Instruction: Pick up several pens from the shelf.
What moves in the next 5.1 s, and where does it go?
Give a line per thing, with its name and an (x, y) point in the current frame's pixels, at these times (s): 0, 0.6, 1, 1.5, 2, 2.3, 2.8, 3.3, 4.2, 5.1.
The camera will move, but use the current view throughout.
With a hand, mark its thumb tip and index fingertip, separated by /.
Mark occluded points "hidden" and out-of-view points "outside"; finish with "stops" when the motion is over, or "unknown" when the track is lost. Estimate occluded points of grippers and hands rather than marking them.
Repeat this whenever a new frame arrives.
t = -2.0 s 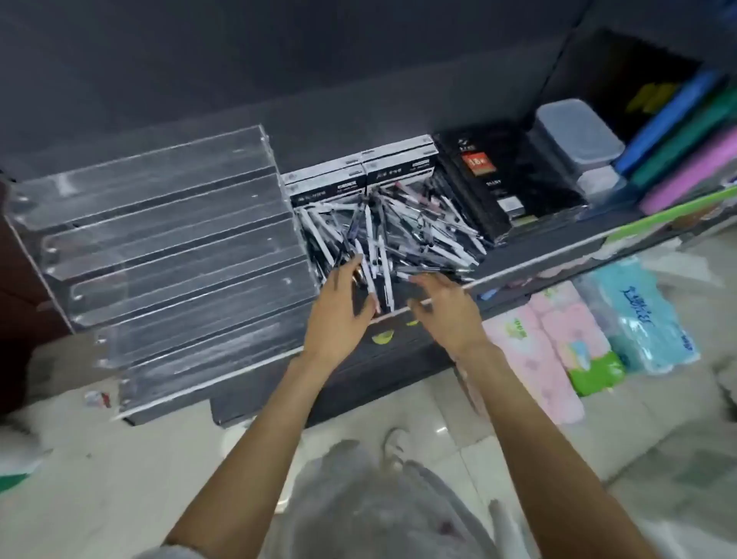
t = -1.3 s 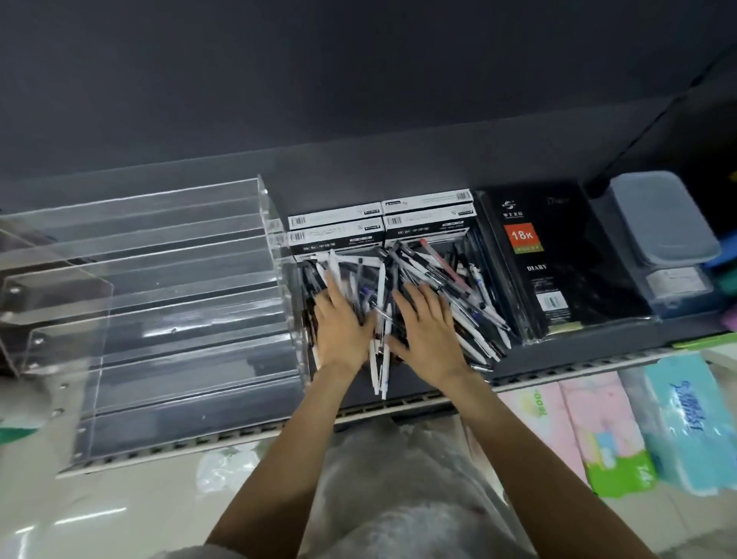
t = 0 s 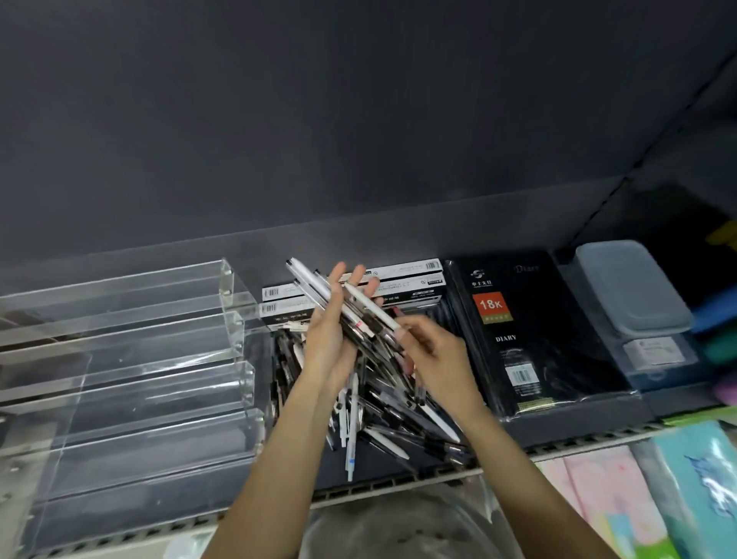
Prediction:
clear pen with black grip: hidden hidden hidden hidden hidden hidden hidden hidden (338, 359) (2, 316)
clear pen with black grip: hidden hidden hidden hidden hidden hidden hidden hidden (334, 364) outside
clear pen with black grip: hidden hidden hidden hidden hidden hidden hidden hidden (330, 371) outside
white pen with red label: (371, 307) (376, 314) (379, 328) (386, 330) (331, 329) (411, 392) (420, 400) (424, 403) (330, 384) outside
white pen with red label: (328, 294) (355, 318) (355, 328) (358, 333) (314, 325) (404, 370) (413, 395) (417, 403) (322, 388) outside
left hand: (339, 283)/(350, 265) (370, 308)/(377, 285) (371, 312)/(374, 291) (373, 317)/(372, 296) (328, 311)/(336, 295) (423, 374)/(437, 365) (436, 396)/(444, 381) (442, 403)/(449, 384) (341, 366)/(357, 347) outside
right hand: (396, 331)/(391, 324) (390, 353)/(402, 341) (396, 365)/(414, 352) (415, 362)/(429, 356) (469, 381)/(470, 364) (457, 363)/(449, 352) (434, 353)/(424, 331) (425, 341)/(421, 335) (393, 382)/(387, 379) (78, 291)/(55, 290)

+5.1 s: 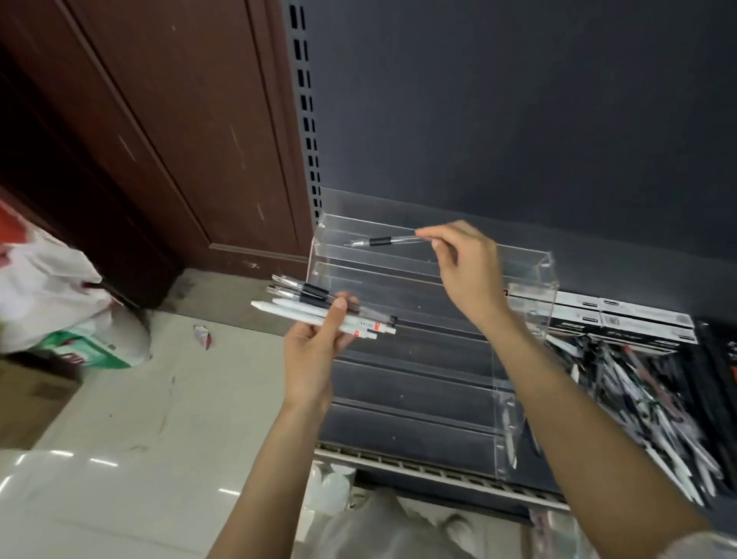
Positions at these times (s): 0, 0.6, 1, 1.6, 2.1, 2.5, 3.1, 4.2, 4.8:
clear pen with black grip: (389, 241) (362, 250) (362, 250) (362, 250) hidden hidden hidden hidden hidden
clear pen with black grip: (334, 299) (348, 280) (397, 235) (372, 251) (369, 246) (369, 246) hidden hidden hidden
clear pen with black grip: (327, 305) (341, 286) (350, 282) (349, 285) (367, 250) (387, 243) (376, 242) (380, 237) (380, 237)
white pen with red label: (334, 316) (346, 296) (352, 290) (351, 292) (370, 275) (354, 281) (355, 282) (408, 271) (480, 274)
white pen with red label: (314, 319) (327, 299) (333, 295) (333, 296) (349, 281) (335, 286) (336, 287) (395, 278) (395, 286)
left hand: (341, 301)/(352, 301) (354, 281)/(363, 276) (357, 275)/(366, 268) (359, 275)/(367, 278) (376, 263)/(382, 257) (361, 268)/(366, 260) (363, 270)/(369, 263) (427, 266)/(436, 258) (421, 275)/(430, 270)
right hand: (439, 239)/(419, 231) (392, 277)/(388, 262) (445, 245)/(437, 237) (421, 244)/(401, 249) (424, 263)/(417, 253) (427, 244)/(419, 238) (414, 244)/(408, 240) (442, 295)/(438, 282) (518, 270)/(509, 268)

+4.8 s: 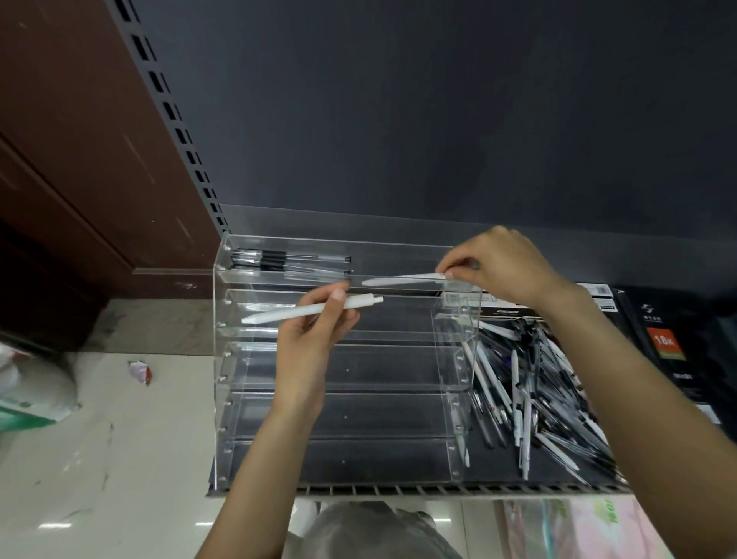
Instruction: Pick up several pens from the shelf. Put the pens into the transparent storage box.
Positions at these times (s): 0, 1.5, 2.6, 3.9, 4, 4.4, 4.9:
white pen with red label: (313, 309) (417, 274) stops
white pen: hidden hidden hidden (551, 347) (572, 341) (575, 326) (567, 348)
clear pen with black grip: hidden hidden hidden (554, 316) (579, 302) (575, 283) (561, 301)
left hand: (340, 293)/(350, 285) (404, 279)/(408, 266) (556, 411)/(546, 358) (563, 330)/(545, 323) (581, 316)/(578, 315) (577, 290)/(579, 289) (565, 306)/(575, 305)
right hand: (443, 270)/(434, 268) (449, 265)/(452, 265) (578, 447)/(571, 423) (602, 380)/(592, 362) (610, 365)/(604, 348) (593, 330)/(591, 313) (684, 319)/(685, 315)

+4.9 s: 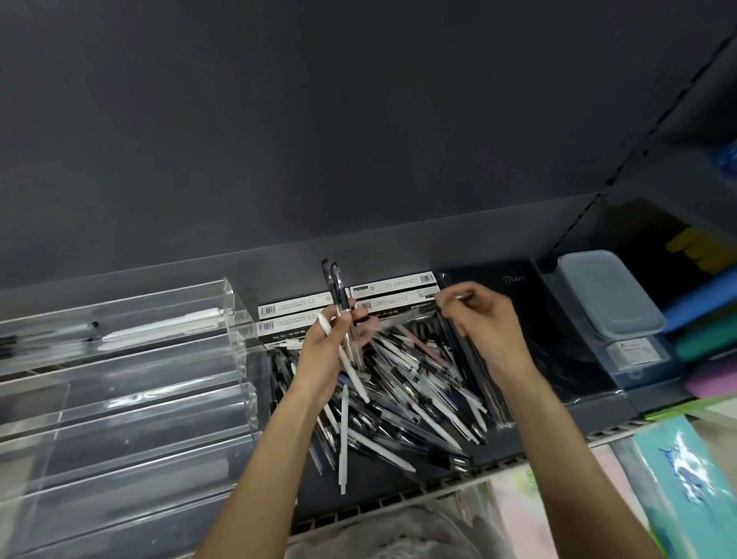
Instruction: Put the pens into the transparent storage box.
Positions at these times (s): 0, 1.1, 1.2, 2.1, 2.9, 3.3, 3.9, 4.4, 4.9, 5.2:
white pen: (343, 357) (421, 356) (447, 320) (303, 397) (138, 306) (169, 316) (161, 312) stops
clear pen with black grip: hidden (352, 308) (360, 313) (287, 406) outside outside outside outside outside outside
clear pen with black grip: hidden (344, 309) (352, 314) (278, 413) outside outside outside outside outside outside
clear pen with black grip: (342, 309) (332, 307) (342, 312) (273, 409) outside (12, 421) outside outside outside outside
left hand: (348, 313)/(357, 309) (348, 303)/(346, 301) (356, 308)/(351, 310) (315, 410)/(315, 411) outside/(11, 441) (14, 418)/(25, 404) outside outside outside outside
right hand: (437, 302)/(433, 298) (446, 390)/(446, 379) (462, 366)/(465, 357) (335, 419)/(336, 414) (178, 300)/(187, 298) (205, 304)/(204, 306) (6, 417)/outside (40, 341)/(32, 339) outside outside

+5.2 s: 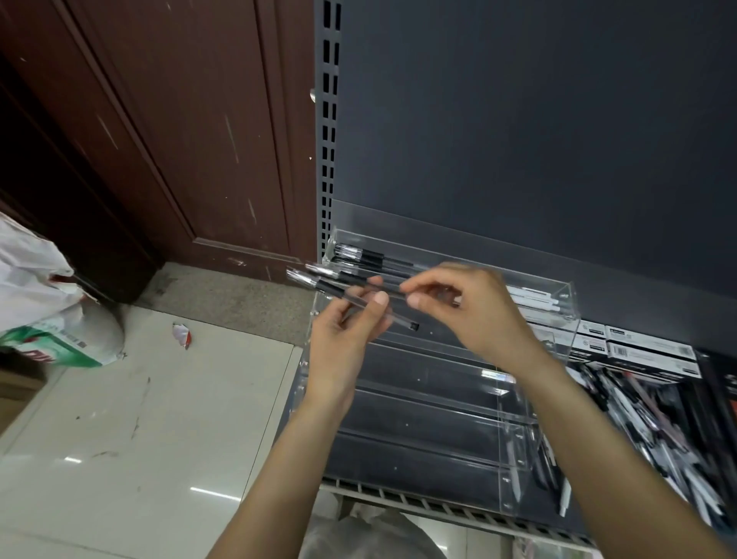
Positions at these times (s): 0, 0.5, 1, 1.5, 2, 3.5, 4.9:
clear pen with black grip: (364, 282) (386, 255) (388, 260) hidden hidden hidden hidden
clear pen with black grip: (352, 300) (340, 304) (345, 283) (400, 263) (394, 262) stops
left hand: (382, 297)/(385, 287) (369, 301)/(357, 284) (384, 284)/(368, 275) (361, 250)/(368, 240) (358, 254)/(358, 254) (594, 463)/(548, 412) (576, 412)/(559, 415)
right hand: (407, 298)/(400, 289) (423, 265)/(418, 263) (396, 308)/(391, 295) (446, 271)/(442, 268) (433, 266)/(435, 258) (703, 545)/(696, 501) (620, 490)/(614, 438)

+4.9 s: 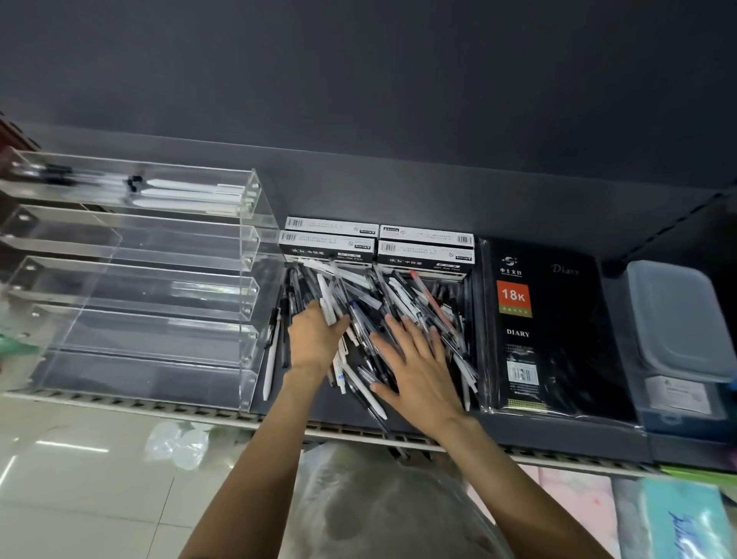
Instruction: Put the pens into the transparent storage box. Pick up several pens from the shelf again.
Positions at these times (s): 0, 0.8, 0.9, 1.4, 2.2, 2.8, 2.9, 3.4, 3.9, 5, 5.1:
clear pen with black grip: hidden (358, 262) (365, 260) (386, 276) (440, 335) (313, 389) (288, 400) (155, 368) (62, 168) (29, 161) (29, 161)
white pen: hidden (347, 259) (353, 254) (373, 278) (413, 324) (304, 401) (277, 414) (135, 379) (8, 251) (132, 170) (179, 178)
white pen with blue label: hidden (360, 308) (367, 302) (372, 297) (397, 339) (311, 422) (287, 437) (140, 394) (8, 262) (80, 217) (83, 217)
left hand: (344, 313)/(325, 319) (355, 245)/(371, 249) (361, 239)/(379, 238) (385, 267)/(400, 252) (430, 327)/(447, 308) (314, 373)/(329, 369) (293, 391)/(315, 385) (166, 368)/(190, 356) (28, 242)/(33, 246) (95, 212)/(95, 211) (98, 212)/(97, 211)
right hand: (371, 380)/(377, 333) (391, 311)/(391, 294) (393, 321)/(393, 309) (407, 331)/(403, 325) (449, 300)/(441, 286) (360, 428)/(371, 412) (345, 428)/(346, 422) (214, 386)/(198, 382) (107, 173)/(104, 168) (171, 184)/(159, 170) (209, 180)/(203, 170)

